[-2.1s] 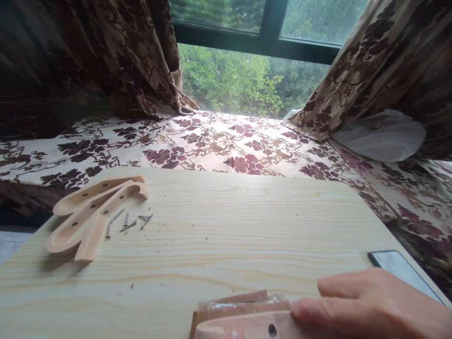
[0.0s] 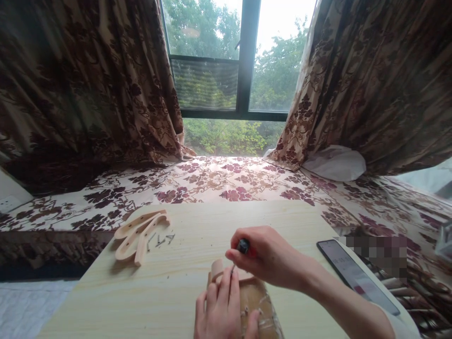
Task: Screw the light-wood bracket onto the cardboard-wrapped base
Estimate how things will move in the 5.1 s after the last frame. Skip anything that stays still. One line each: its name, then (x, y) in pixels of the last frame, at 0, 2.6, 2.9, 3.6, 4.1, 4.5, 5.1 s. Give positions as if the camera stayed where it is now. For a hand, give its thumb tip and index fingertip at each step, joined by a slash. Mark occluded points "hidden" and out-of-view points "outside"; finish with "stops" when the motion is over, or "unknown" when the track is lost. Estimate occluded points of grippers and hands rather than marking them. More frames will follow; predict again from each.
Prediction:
dark-handled screwdriver: (242, 248) (234, 246) (231, 256) (236, 253) (238, 252) (238, 254) (235, 252)
right hand: (229, 253)/(236, 257) (231, 255)/(231, 251) (235, 267)/(231, 264) (236, 262)/(236, 262) (243, 260)/(235, 259) (241, 256)/(236, 255) (234, 259)/(230, 253)

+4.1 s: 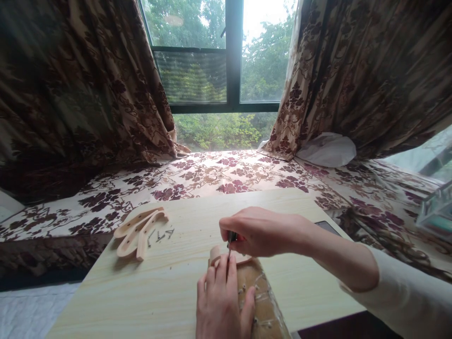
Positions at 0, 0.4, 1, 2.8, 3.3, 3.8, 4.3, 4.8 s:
dark-handled screwdriver: (232, 238) (232, 240) (229, 239) hidden (244, 245) (230, 236) (226, 238) (231, 237)

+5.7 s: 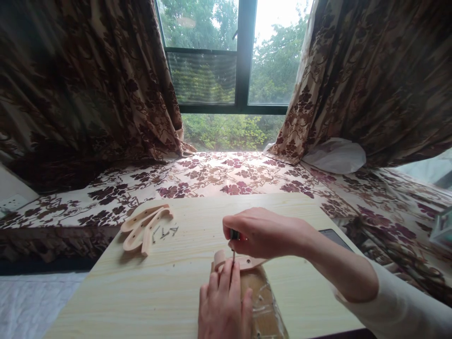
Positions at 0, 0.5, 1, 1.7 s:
dark-handled screwdriver: (234, 236) (230, 244) (235, 247) (238, 242)
right hand: (236, 243)/(232, 242) (232, 256)/(231, 254) (238, 252)/(235, 251) (238, 245)/(236, 240)

